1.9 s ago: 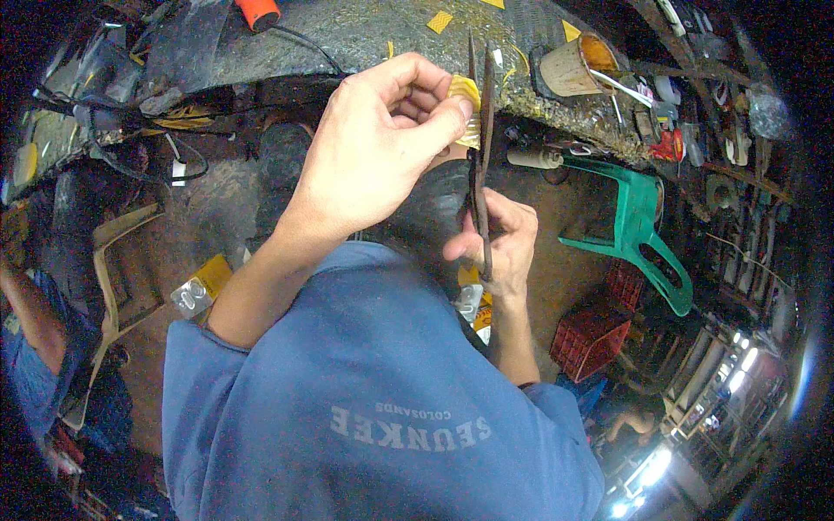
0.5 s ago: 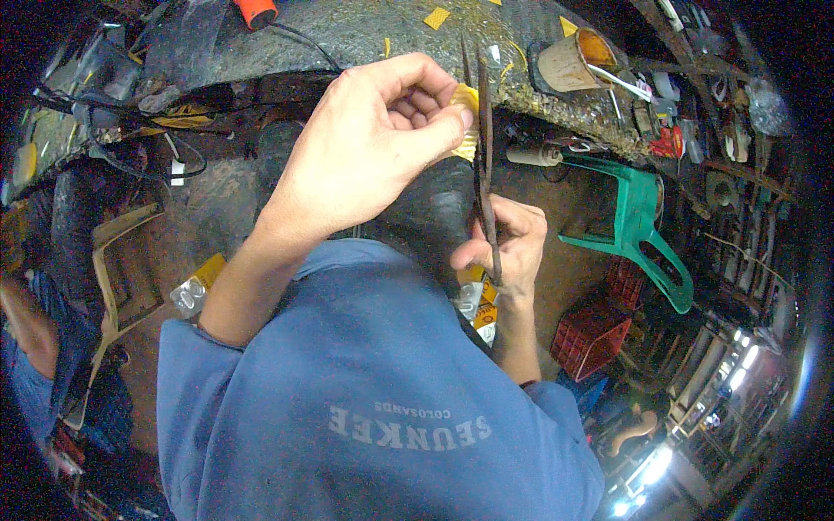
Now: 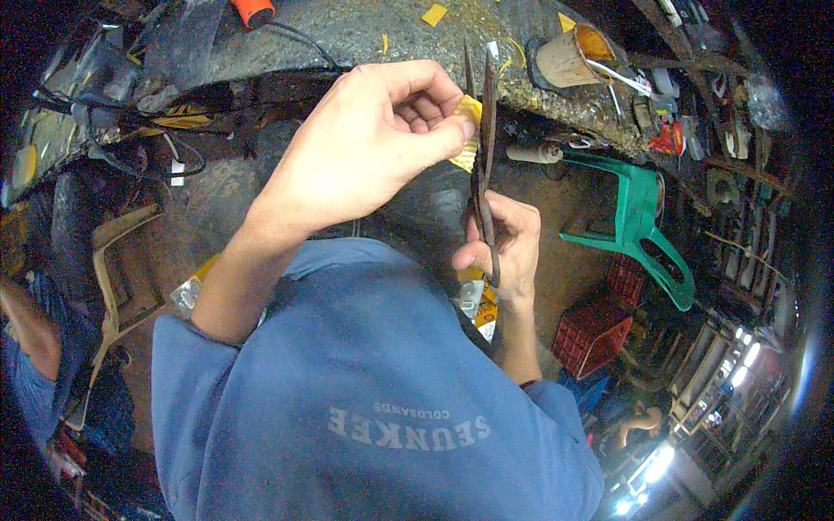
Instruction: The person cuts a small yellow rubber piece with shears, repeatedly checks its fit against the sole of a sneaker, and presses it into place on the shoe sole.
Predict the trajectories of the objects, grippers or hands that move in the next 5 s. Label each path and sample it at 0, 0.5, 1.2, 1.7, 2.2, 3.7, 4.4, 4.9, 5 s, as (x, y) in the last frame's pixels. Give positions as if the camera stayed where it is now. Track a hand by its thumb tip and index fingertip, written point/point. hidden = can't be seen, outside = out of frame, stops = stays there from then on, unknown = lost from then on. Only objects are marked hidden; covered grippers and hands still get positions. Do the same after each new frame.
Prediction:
yellow ridged rubber piece: (467, 134) (465, 138) (462, 146) (461, 145) (467, 133) (471, 110) (425, 102) (396, 90) (413, 81)
large rusty metal shears: (481, 178) (485, 179) (482, 184) (487, 176) (492, 166) (503, 137) (483, 73) (456, 16) (458, 27)
left hand: (469, 129)/(456, 129) (472, 133)/(459, 132) (470, 137)/(456, 136) (470, 135)/(454, 132) (474, 124)/(459, 121) (477, 104)/(469, 104) (416, 92)/(419, 91) (386, 92)/(383, 86) (400, 84)/(396, 80)
right hand: (428, 262)/(487, 238) (434, 264)/(496, 240) (430, 265)/(492, 243) (440, 260)/(496, 244) (459, 254)/(495, 232) (466, 192)/(483, 204) (479, 91)/(494, 115) (452, 51)/(455, 34) (500, 63)/(462, 54)

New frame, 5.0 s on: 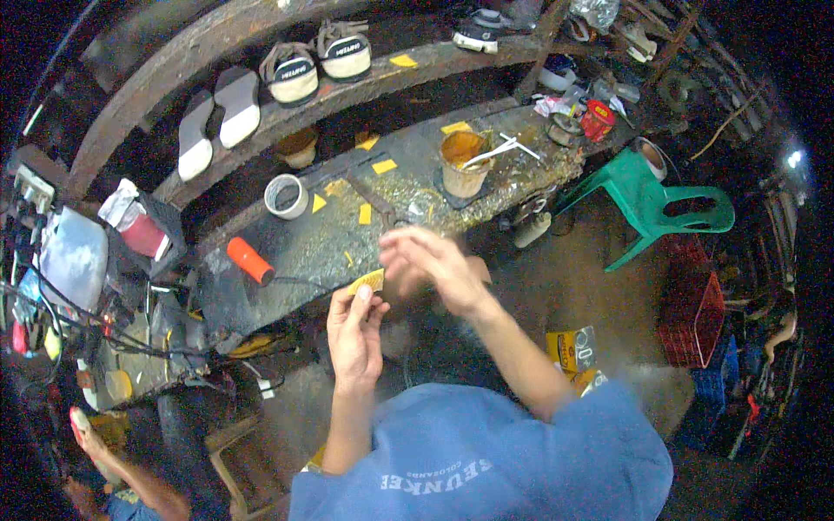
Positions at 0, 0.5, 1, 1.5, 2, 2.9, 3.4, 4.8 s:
yellow ridged rubber piece: (369, 281) (390, 311) (386, 303) (397, 301) (406, 305) (401, 321) stops
dark sneaker with white segmented sole: (480, 31) (475, 31) (518, 118) (389, 220) (373, 265) (461, 282) (460, 287) (471, 292)
left hand: (362, 289)/(360, 286) (386, 311)/(381, 301) (383, 314)/(383, 295) (388, 320)/(384, 297) (402, 322)/(399, 299) (401, 335)/(389, 317) (399, 332)/(387, 313) (404, 339)/(390, 317)
right hand: (399, 241)/(384, 244) (456, 31)/(485, 9) (595, 159)/(588, 145) (467, 264)/(431, 258) (467, 275)/(477, 208) (497, 254)/(485, 236) (500, 259)/(487, 240) (520, 270)/(511, 244)

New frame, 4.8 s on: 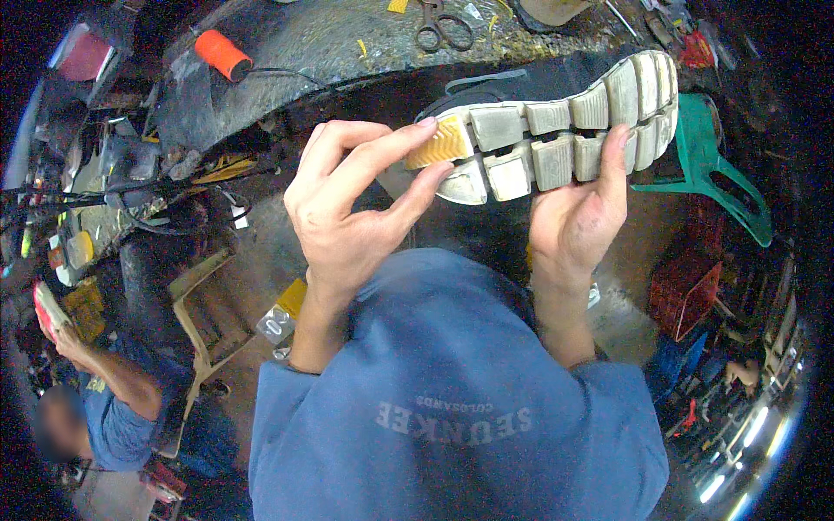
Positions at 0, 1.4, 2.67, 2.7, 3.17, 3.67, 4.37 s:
yellow ridged rubber piece: (438, 143) (442, 152) (436, 152) (438, 153) (425, 152) (429, 150) (436, 168)
dark sneaker with white segmented sole: (554, 130) (521, 136) (531, 131) (531, 131) (528, 136) (533, 135) (526, 136)
left hand: (434, 167)/(424, 124) (444, 192)/(424, 131) (437, 182)/(421, 123) (438, 182)/(422, 123) (424, 178)/(407, 132) (427, 176)/(409, 132) (435, 193)/(416, 145)
right hand: (629, 134)/(615, 98) (588, 113)/(566, 86) (596, 116)/(571, 89) (597, 117)/(573, 89) (604, 120)/(582, 89) (617, 123)/(600, 88) (609, 126)/(585, 88)

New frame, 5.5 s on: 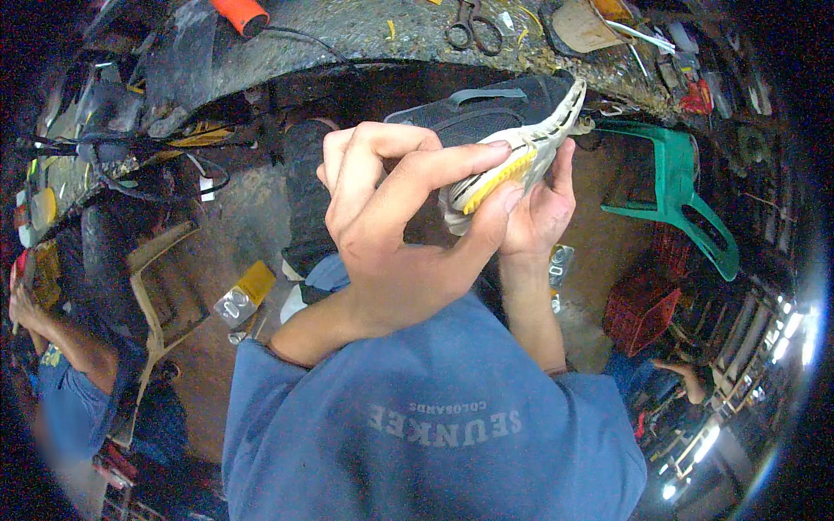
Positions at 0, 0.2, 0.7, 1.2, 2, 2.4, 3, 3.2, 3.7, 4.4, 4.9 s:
yellow ridged rubber piece: (499, 178) (497, 178) (467, 155) (446, 138) (452, 146) (423, 150) (302, 124) (300, 129) (279, 136) (307, 60) (319, 51)
large rusty metal shears: (468, 8) (468, 8) (468, 8) (468, 8) (468, 8) (468, 8) (468, 8) (468, 8) (468, 8) (468, 4) (553, 41)
dark sneaker with white segmented sole: (506, 128) (502, 128) (532, 142) (570, 145) (569, 147) (590, 135) hidden hidden hidden hidden hidden
left hand: (485, 191)/(486, 155) (488, 188)/(489, 151) (462, 171)/(455, 132) (438, 150)/(433, 115) (445, 164)/(442, 121) (423, 162)/(411, 137) (309, 127)/(301, 97) (305, 134)/(300, 107) (278, 152)/(280, 129) (320, 65)/(316, 61) (332, 54)/(335, 45)
right hand: (566, 147)/(546, 117) (567, 148)/(547, 118) (597, 152)/(575, 117) (641, 171)/(625, 126) (629, 163)/(608, 121) (618, 138)/(608, 104) unknown

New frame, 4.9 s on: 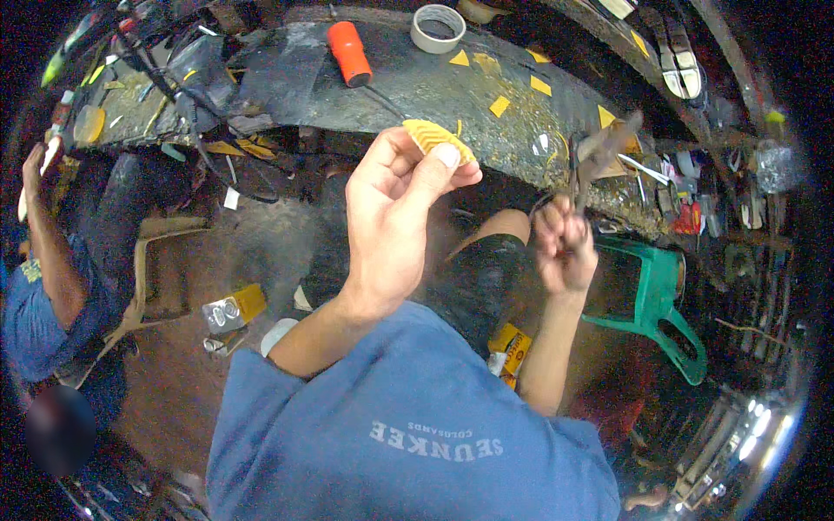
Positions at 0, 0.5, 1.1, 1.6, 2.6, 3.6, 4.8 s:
yellow ridged rubber piece: (438, 139) (471, 145) (479, 164) (478, 171) (474, 171) hidden (503, 229)
large rusty metal shears: (579, 169) (518, 205) (516, 205) (517, 211) (523, 215) (528, 220) (554, 190)
left hand: (447, 147)/(447, 139) (480, 158)/(473, 148) (485, 189)/(473, 166) (483, 194)/(475, 169) (467, 204)/(475, 165) (489, 195)/(491, 171) (509, 241)/(502, 227)
right hand: (583, 223)/(564, 210) (479, 273)/(537, 221) (485, 278)/(539, 219) (488, 286)/(541, 223) (492, 289)/(551, 248) (502, 280)/(556, 256) (517, 237)/(532, 232)

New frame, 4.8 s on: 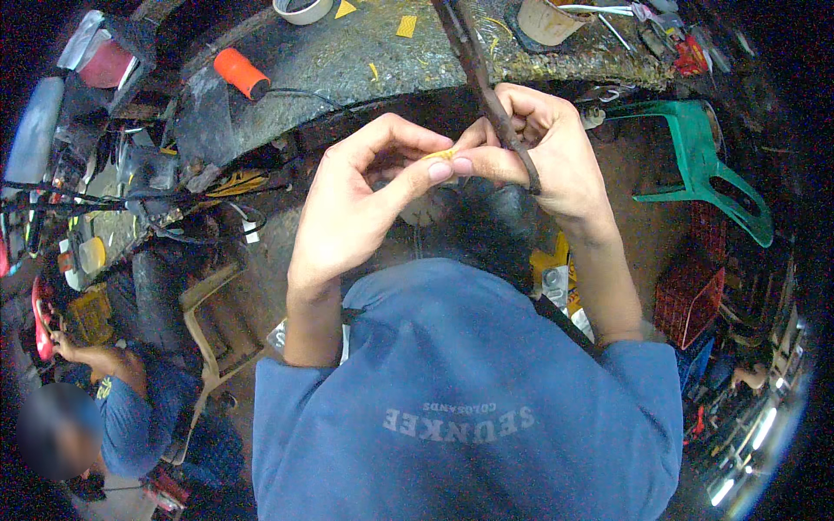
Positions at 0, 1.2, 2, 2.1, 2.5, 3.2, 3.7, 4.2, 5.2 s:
yellow ridged rubber piece: (439, 155) (416, 138) (415, 143) (415, 144) (410, 140) (403, 133) (410, 141) (417, 137) (437, 143)
large rusty metal shears: (480, 81) (478, 164) (478, 162) (479, 164) (476, 162) (476, 159) (477, 164) stops
left hand: (449, 166)/(443, 152) (407, 149)/(405, 125) (405, 149)/(401, 132) (406, 152)/(402, 134) (402, 160)/(396, 134) (390, 158)/(385, 125) (398, 167)/(397, 135) (405, 159)/(408, 133) (407, 152)/(412, 132)
right hand: (456, 158)/(480, 142) (469, 258)/(508, 170) (466, 250)/(513, 172) (465, 249)/(513, 174) (466, 252)/(519, 181) (467, 242)/(532, 192) (464, 252)/(528, 194) (474, 252)/(539, 203) (471, 248)/(538, 202)

